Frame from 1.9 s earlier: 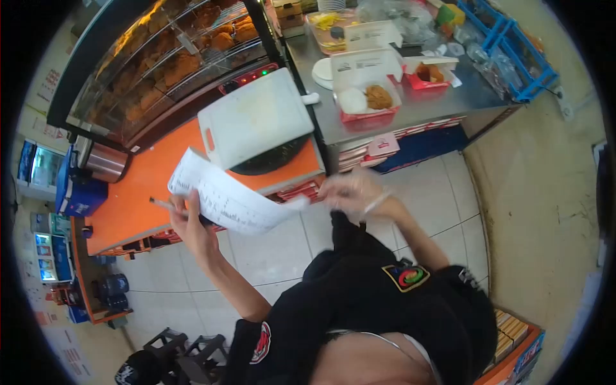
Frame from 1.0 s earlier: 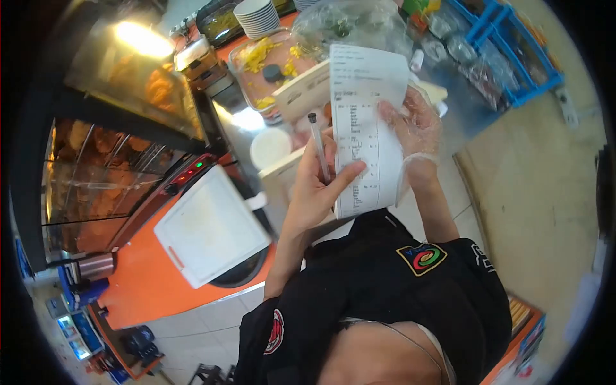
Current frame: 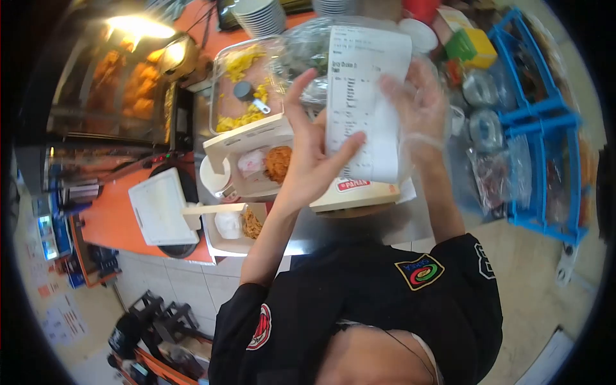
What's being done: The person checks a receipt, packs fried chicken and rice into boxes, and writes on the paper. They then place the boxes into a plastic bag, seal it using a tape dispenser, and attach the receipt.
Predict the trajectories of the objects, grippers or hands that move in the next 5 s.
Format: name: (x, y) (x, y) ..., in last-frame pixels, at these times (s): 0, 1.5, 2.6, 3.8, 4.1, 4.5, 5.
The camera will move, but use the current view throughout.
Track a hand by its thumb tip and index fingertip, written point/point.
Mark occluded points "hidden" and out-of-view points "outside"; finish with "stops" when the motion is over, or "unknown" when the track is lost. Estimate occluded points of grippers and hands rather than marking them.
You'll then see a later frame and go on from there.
long paper receipt: (366, 104) (147, 252) (142, 268) (181, 161) (191, 186) (211, 199) (220, 210)
cream and red takeaway box: (231, 227) (231, 227) (231, 227) (231, 227) (231, 227) (272, 223) (265, 226)
brown fried chicken piece: (251, 224) (251, 224) (265, 215) (271, 203) (252, 167) stops
orange fried chicken piece: (278, 164) (278, 164) (278, 164) (278, 164) (276, 163) (274, 161) (282, 244)
left hand: (355, 127)/(319, 75) (182, 271)/(126, 243) (161, 276)/(123, 268) (186, 200)/(189, 176) (210, 222)/(203, 206) (242, 231)/(235, 214) (243, 232)/(240, 219)
right hand: (385, 78)/(388, 56) (346, 47)/(335, 42) (251, 240)/(240, 223) (252, 236)/(220, 190) (254, 177)/(231, 158) (274, 175)/(275, 156) (290, 264)/(280, 226)

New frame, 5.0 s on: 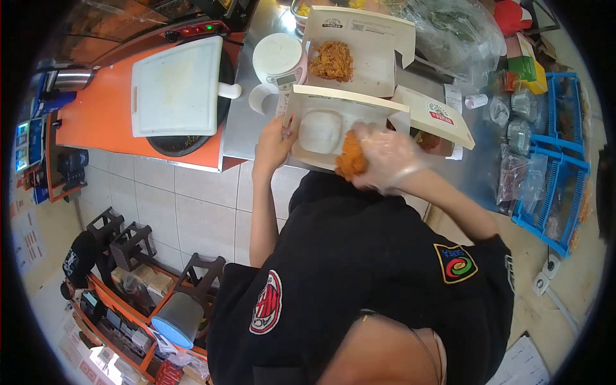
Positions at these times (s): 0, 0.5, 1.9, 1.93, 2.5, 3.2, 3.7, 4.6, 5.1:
long paper receipt: (273, 100) (269, 99) (235, 125) (238, 116) (522, 147) (555, 160) (520, 150) (280, 217) (530, 129)
brown fried chicken piece: (331, 62) (329, 69) (367, 73) stops
orange fried chicken piece: (351, 157) (349, 140) stops
dark sauce packet: hidden hidden hidden hidden hidden hidden (549, 187) (322, 139) (322, 139)
left hand: (295, 133)/(293, 118) (289, 139)/(286, 126) (242, 138)/(206, 89) (244, 135)/(206, 84) (510, 181)/(528, 106) (544, 186)/(561, 127) (501, 170)/(522, 120) (362, 214)/(306, 197) (531, 162)/(541, 139)
right hand: (363, 180)/(365, 133) (350, 70)/(319, 46) (310, 146)/(309, 123) (307, 146)/(310, 120) (545, 204)/(542, 201) (522, 174)/(526, 170) (556, 195)/(558, 194) (362, 149)/(359, 126) (537, 172)/(537, 158)

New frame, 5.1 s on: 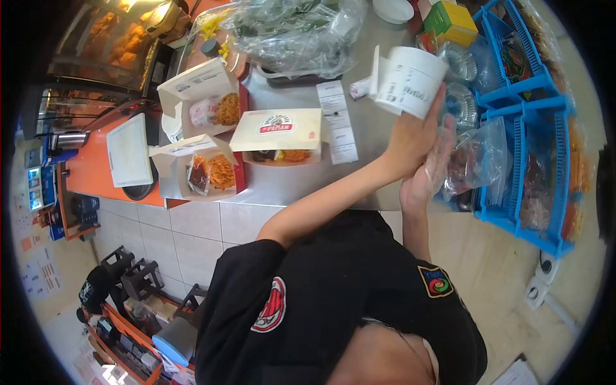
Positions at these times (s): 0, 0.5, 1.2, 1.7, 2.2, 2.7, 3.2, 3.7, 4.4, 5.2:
long paper receipt: (409, 82) (396, 27) (381, 160) (393, 150) (394, 151) (393, 151) (393, 155) (389, 141) (390, 141) (385, 125)
pen: hidden hidden (388, 82) (422, 147) (400, 138) (407, 142) (412, 157) (404, 157) (407, 163) (391, 139)
left hand: (438, 130)/(435, 86) (413, 85)/(412, 43) (387, 179)/(378, 145) (394, 165)/(384, 118) (387, 187)/(380, 139) (384, 207)/(381, 150) (384, 206)/(380, 149) (382, 191)/(381, 140) (383, 192)/(382, 138) (215, 184)/(186, 178)
right hand: (441, 138)/(446, 118) (414, 114)/(409, 100) (407, 98)/(403, 84) (427, 144)/(428, 144) (394, 132)/(392, 129) (394, 138)/(393, 138) (400, 152)/(398, 150) (394, 153)/(395, 150) (395, 161)/(396, 159) (374, 154)/(369, 142)

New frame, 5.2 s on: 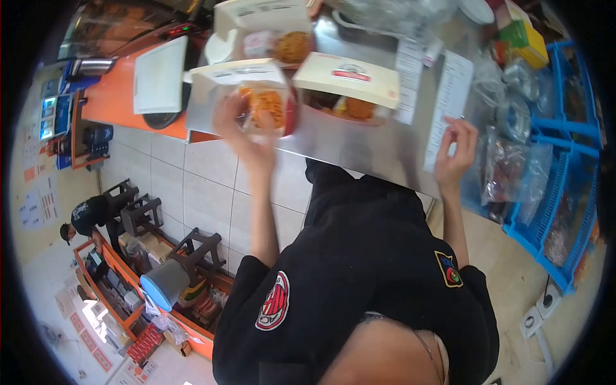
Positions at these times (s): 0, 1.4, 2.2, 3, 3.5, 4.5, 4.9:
long paper receipt: (449, 111) (449, 111) (449, 111) (449, 111) (449, 111) (450, 110) (515, 26)
pen: (454, 125) (437, 109) stops
cream and red takeaway box: (245, 101) (258, 111) stops
cream and red takeaway box: (268, 34) (268, 34) (278, 31) (284, 37) (285, 38) (248, 106) (248, 106)
left hand: (270, 112)/(237, 97) (227, 133)/(232, 114) (242, 36)/(244, 17) (246, 47)/(251, 23) (251, 58)/(259, 37) (204, 121)/(207, 112) (263, 70)/(221, 29)
right hand: (447, 132)/(447, 118) (268, 136)/(260, 112) (309, 35)/(313, 20) (313, 36)/(307, 19) (298, 71)/(300, 34) (462, 85)/(481, 93) (514, 50)/(524, 57)

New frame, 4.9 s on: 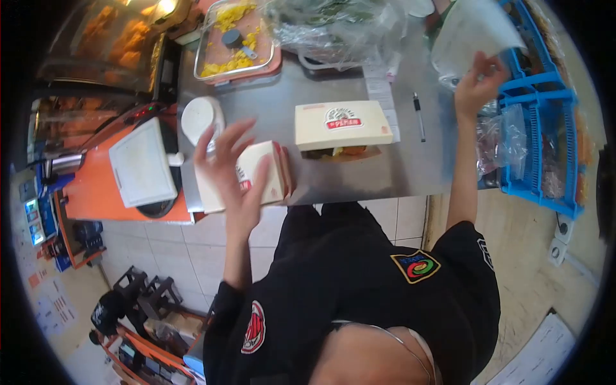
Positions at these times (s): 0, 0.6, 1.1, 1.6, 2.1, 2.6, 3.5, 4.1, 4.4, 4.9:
long paper receipt: (474, 34) (162, 170) (207, 175) (350, 346) outside outside outside stops
cream and red takeaway box: (286, 175) (253, 203) (256, 239) (308, 356) outside stops
cream and red takeaway box: (245, 177) (245, 173) (267, 221) (317, 367) outside outside stops
left hand: (272, 157)/(214, 124) (175, 191)/(178, 185) (230, 219)/(243, 201) (337, 358)/(340, 350) outside outside outside outside outside unknown
right hand: (474, 52)/(483, 54) (273, 167)/(281, 156) (295, 237)/(302, 215) (305, 379)/(308, 369) outside outside outside outside outside unknown

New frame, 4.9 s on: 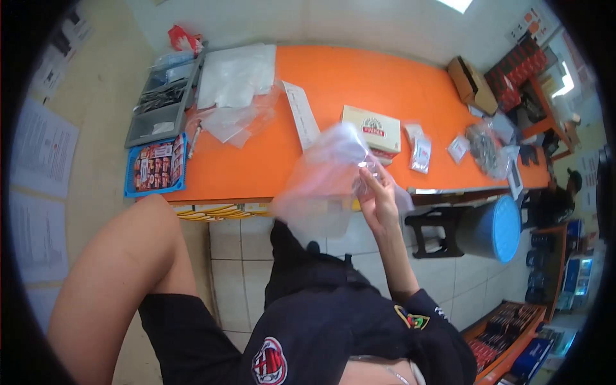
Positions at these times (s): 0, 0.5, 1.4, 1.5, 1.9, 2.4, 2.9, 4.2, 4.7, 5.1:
cream and red takeaway box: (380, 154) (380, 154) (380, 154) (380, 154) (380, 154) (380, 154) (380, 154) (380, 154) (380, 154) (365, 143)
cream and red takeaway box: (372, 130) (372, 130) (372, 130) (372, 130) (372, 130) (372, 130) (364, 127) (221, 145) (207, 133) (207, 133)
clear plastic bag: (311, 136) (372, 199) (211, 169) (214, 141) (242, 170) (258, 173) (258, 173) (221, 154) (216, 147) (197, 147)

